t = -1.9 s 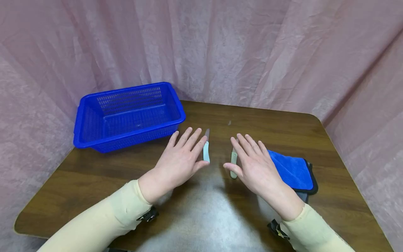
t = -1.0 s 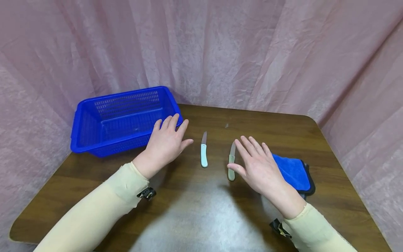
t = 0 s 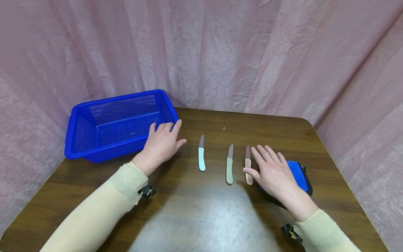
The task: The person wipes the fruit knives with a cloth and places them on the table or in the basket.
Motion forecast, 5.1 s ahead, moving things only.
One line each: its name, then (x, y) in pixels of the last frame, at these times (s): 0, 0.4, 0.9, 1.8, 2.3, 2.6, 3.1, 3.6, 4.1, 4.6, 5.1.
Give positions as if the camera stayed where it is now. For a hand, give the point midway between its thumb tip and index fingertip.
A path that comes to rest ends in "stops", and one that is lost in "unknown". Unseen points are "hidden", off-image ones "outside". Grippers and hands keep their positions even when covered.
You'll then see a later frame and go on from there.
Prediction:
blue plastic basket: (122, 126) (122, 126) (129, 123) (137, 115) (140, 114) (138, 115) stops
blue cloth with dark backing: (295, 179) (295, 179) (295, 179) (295, 179) (295, 179) (279, 178) (280, 179) (281, 178) (280, 178) (277, 179) (276, 178)
left hand: (181, 130) (181, 131) (181, 135) (178, 139) (177, 140) (177, 140) (181, 140) (199, 151) (202, 153) stops
right hand: (246, 158) (253, 160) (257, 162) (262, 163) (260, 168) (260, 167) (260, 165) (260, 166) (264, 163) stops

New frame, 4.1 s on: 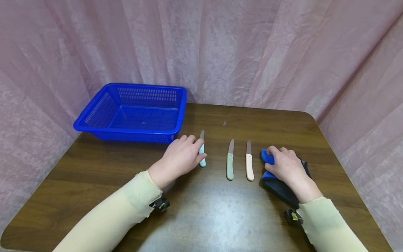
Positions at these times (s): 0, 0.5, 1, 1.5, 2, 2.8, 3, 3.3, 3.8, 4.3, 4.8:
blue cloth with dark backing: (280, 177) (279, 178) (277, 178) (275, 177) (269, 175) (261, 167) (257, 166) (253, 163) (244, 159) (234, 157) (229, 156)
fruit knife with light blue handle: (202, 148) (202, 148) (202, 145) (203, 146) (204, 146) (204, 145) (204, 144) (202, 143) (197, 140) stops
left hand: (202, 150) (203, 151) (203, 150) (202, 151) (198, 151) (195, 149) (194, 148) (192, 148) (188, 144) stops
right hand: (264, 159) (264, 160) (264, 160) (262, 158) (259, 155) (249, 145) (246, 142) (241, 140) (230, 138) (219, 135) (212, 136)

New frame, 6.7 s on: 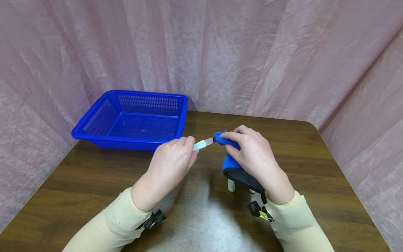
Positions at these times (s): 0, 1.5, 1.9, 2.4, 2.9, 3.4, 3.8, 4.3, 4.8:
blue cloth with dark backing: (236, 163) (236, 162) (231, 167) (230, 169) (232, 167) (236, 163) (240, 160) (244, 158) (244, 157)
right hand: (221, 141) (221, 140) (215, 144) (213, 146) (216, 144) (221, 141) (226, 138) (231, 136) (232, 134)

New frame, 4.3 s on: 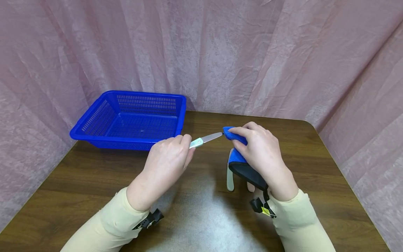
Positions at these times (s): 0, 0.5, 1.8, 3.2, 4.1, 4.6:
blue cloth with dark backing: (242, 157) (243, 156) (242, 156) (231, 166) (229, 168) (233, 165)
right hand: (229, 136) (231, 134) (230, 133) (214, 143) (212, 146) (216, 143)

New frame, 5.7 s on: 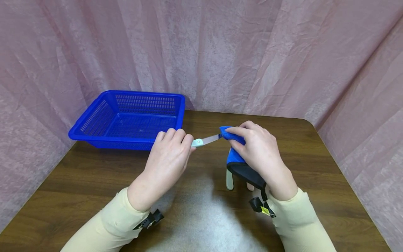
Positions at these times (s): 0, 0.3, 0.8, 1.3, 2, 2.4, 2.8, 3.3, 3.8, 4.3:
blue cloth with dark backing: (240, 157) (242, 155) (233, 162) (229, 167) (230, 166) (233, 163) (236, 159) (239, 157) (241, 156) (237, 158)
right hand: (226, 135) (230, 134) (217, 141) (211, 145) (213, 145) (217, 142) (221, 139) (226, 136) (230, 134) (224, 137)

